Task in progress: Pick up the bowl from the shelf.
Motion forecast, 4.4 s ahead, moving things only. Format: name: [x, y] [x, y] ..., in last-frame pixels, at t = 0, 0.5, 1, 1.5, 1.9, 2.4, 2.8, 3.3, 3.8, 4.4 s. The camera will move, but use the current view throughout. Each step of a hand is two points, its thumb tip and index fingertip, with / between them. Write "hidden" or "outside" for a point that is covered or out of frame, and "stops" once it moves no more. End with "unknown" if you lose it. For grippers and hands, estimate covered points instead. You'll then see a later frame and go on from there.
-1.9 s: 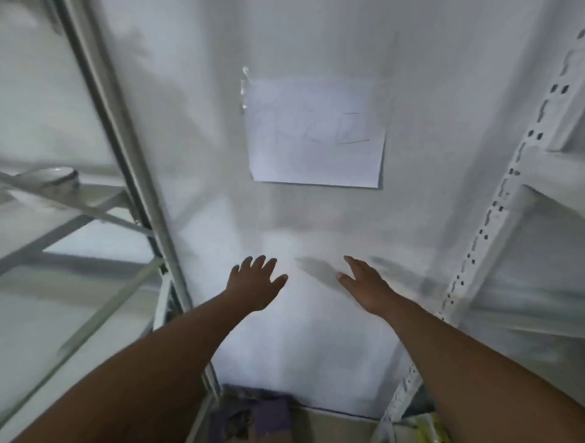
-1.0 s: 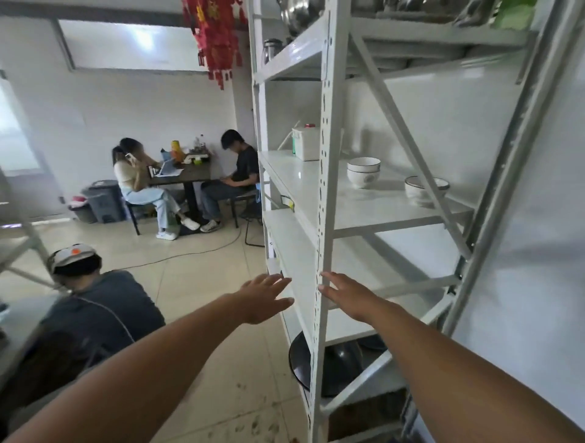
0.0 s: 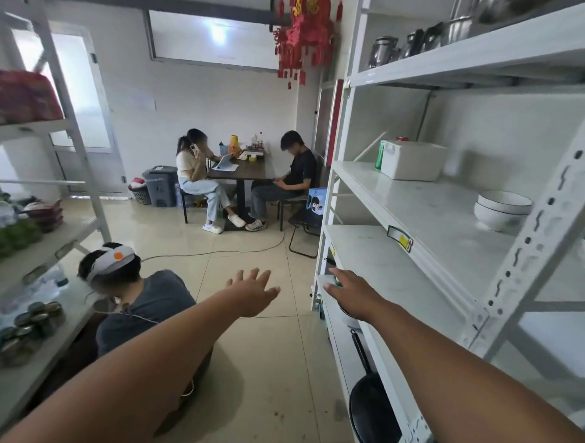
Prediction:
left hand: [278, 287]/[267, 268] [269, 246]/[262, 235] [275, 211]/[269, 205] [305, 180]/[307, 175] [389, 167]/[394, 168] [457, 207]/[461, 193] [475, 210]/[486, 193] [488, 222]/[495, 191] [489, 217]/[505, 201] [487, 214]/[503, 200]
right hand: [325, 282]/[329, 269] [304, 240]/[307, 232] [305, 212]/[307, 207] [321, 176]/[327, 175] [405, 173]/[419, 172] [514, 215]/[541, 217] [559, 250]/outside [574, 243]/outside [573, 244]/outside [549, 234]/outside

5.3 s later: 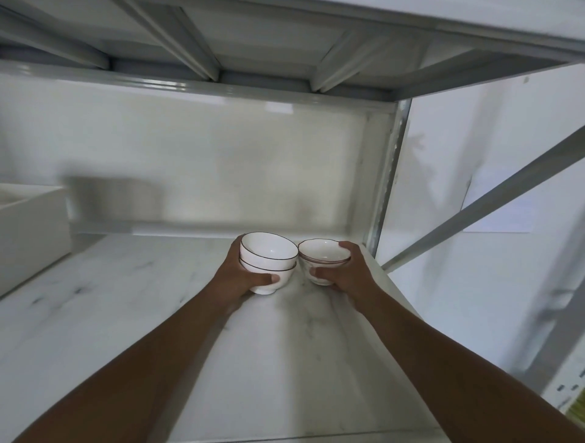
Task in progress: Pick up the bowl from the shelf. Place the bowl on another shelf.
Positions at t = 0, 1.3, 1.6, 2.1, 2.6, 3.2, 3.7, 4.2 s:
stack of two white bowls with thin dark rims: [269, 260] [265, 246] [271, 244] [327, 264] [425, 303] outside outside outside
stack of red-rimmed bowls: [324, 259] [331, 253] [345, 258] [417, 304] outside hidden hidden hidden
left hand: [279, 283]/[272, 242] [274, 265]/[265, 231] [270, 268]/[267, 228] [315, 299]/[321, 245] [408, 353]/[420, 283] outside unknown
right hand: [309, 270]/[335, 242] [317, 268]/[345, 236] [329, 274]/[363, 239] [401, 333]/[447, 276] outside unknown

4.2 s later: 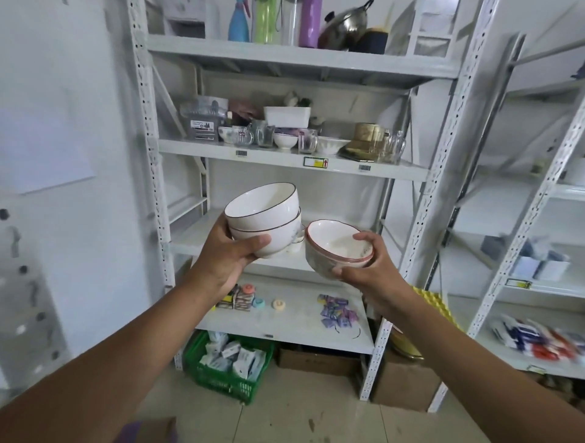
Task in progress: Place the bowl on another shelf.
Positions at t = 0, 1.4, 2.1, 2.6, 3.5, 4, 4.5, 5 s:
stack of two white bowls with thin dark rims: [263, 217] [289, 175] [325, 180] [332, 186] [332, 209] [327, 213] [324, 210] [316, 209]
stack of red-rimmed bowls: [338, 248] [321, 190] [349, 192] [351, 207] [346, 222] [344, 233] [342, 227] [334, 210]
left hand: [269, 242]/[257, 207] [293, 201]/[291, 189] [321, 206]/[316, 196] [327, 215]/[320, 205] [327, 245]/[319, 236] [325, 250]/[315, 240] [325, 250]/[317, 237] [319, 249]/[315, 235]
right hand: [334, 275]/[351, 238] [323, 215]/[339, 204] [345, 218]/[357, 208] [344, 236]/[358, 225] [338, 253]/[350, 245] [342, 268]/[352, 250] [341, 262]/[353, 246] [330, 236]/[332, 236]

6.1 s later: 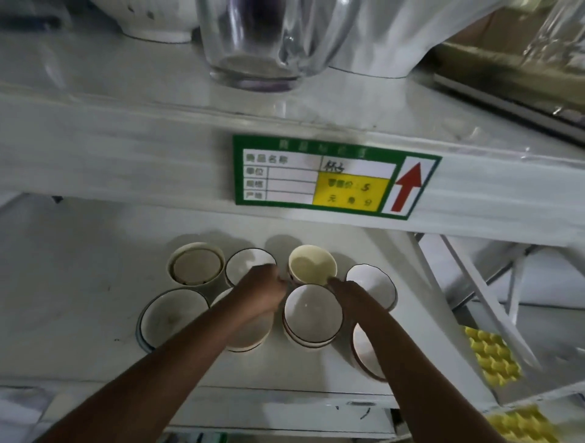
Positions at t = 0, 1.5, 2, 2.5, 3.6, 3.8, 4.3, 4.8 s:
stack of two white bowls with thin dark rims: [313, 316] [313, 316] [313, 316] [307, 321] [306, 290] stops
stack of pale yellow bowls: [312, 265] [319, 297] [314, 306] [312, 286] [311, 263] stops
stack of white bowls with yellow top rim: [247, 329] [247, 329] [247, 329] [247, 329] [247, 329] [240, 320] [248, 308] [245, 250]
left hand: [279, 282]/[277, 290] [293, 289]/[292, 283] [290, 297]/[286, 295] [286, 276]/[289, 274] [213, 292]/[205, 305] [218, 293]/[206, 307] [226, 292]/[207, 301] [223, 238]/[226, 242]
right hand: [328, 278]/[328, 295] [346, 308]/[336, 313] [330, 323]/[333, 331] [325, 298]/[321, 305] [265, 318]/[263, 328] [256, 329]/[259, 333] [267, 327]/[263, 324] [252, 263]/[251, 266]

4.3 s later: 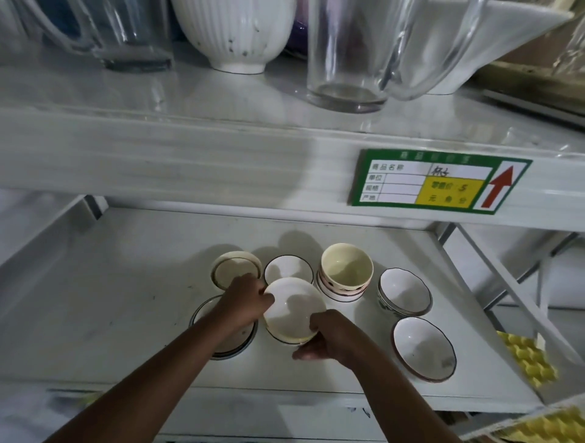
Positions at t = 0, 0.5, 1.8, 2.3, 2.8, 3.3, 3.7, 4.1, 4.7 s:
stack of white bowls with yellow top rim: [293, 311] [285, 255] [290, 264] stops
stack of blue-rimmed bowls: [229, 336] [229, 336] [229, 336] [219, 326] [219, 326] [240, 325] [242, 321] [240, 307] [221, 263]
cream bowl with smaller bowl nested inside: [236, 269] [236, 269] [236, 269] [236, 269] [236, 269] [235, 273] [223, 268] [218, 269] [221, 294]
left hand: [271, 296]/[255, 305] [264, 245]/[268, 248] [235, 254]/[234, 252] [205, 318]/[206, 325] [226, 280]/[229, 298] [221, 283]/[220, 294] [208, 279]/[210, 286] [200, 282]/[201, 289] [199, 262]/[216, 288]
right hand: [312, 329]/[305, 327] [293, 268]/[291, 271] [275, 302]/[277, 315] [249, 334]/[242, 337] [246, 335]/[238, 339] [263, 336]/[256, 341] [264, 333]/[258, 336] [262, 321]/[255, 324] [239, 277]/[234, 278]

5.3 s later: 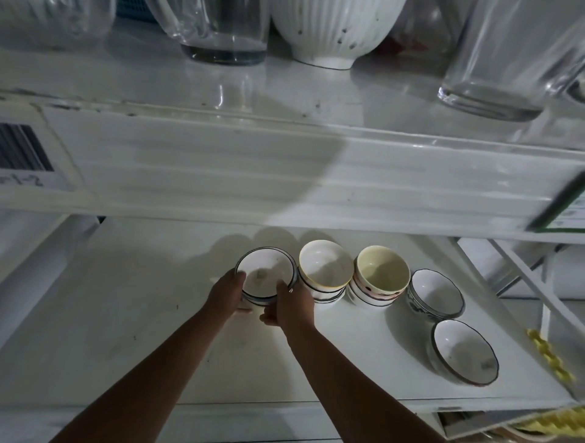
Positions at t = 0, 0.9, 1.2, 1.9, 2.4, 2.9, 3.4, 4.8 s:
stack of red-rimmed bowls: [463, 353] [463, 353] [463, 353] [459, 353] [425, 363] [366, 357] [350, 352] [349, 350]
cream bowl with smaller bowl nested inside: [259, 305] [270, 297] stops
stack of leaf-patterned bowls: [435, 295] [435, 295] [435, 295] [435, 294] [422, 240] [326, 253] [328, 255] [329, 257]
left hand: [242, 274]/[248, 273] [243, 269]/[244, 294] [298, 303]/[294, 325] [449, 358]/[432, 352] [405, 362]/[402, 357] [346, 358]/[346, 353] [329, 355]/[330, 351] [330, 355]/[330, 349]
right hand: [280, 284]/[274, 295] [402, 298]/[396, 300] [467, 329]/[472, 338] [451, 312]/[448, 320] [444, 245]/[432, 251] [347, 258]/[345, 263] [349, 264]/[348, 266] [355, 248]/[358, 257]

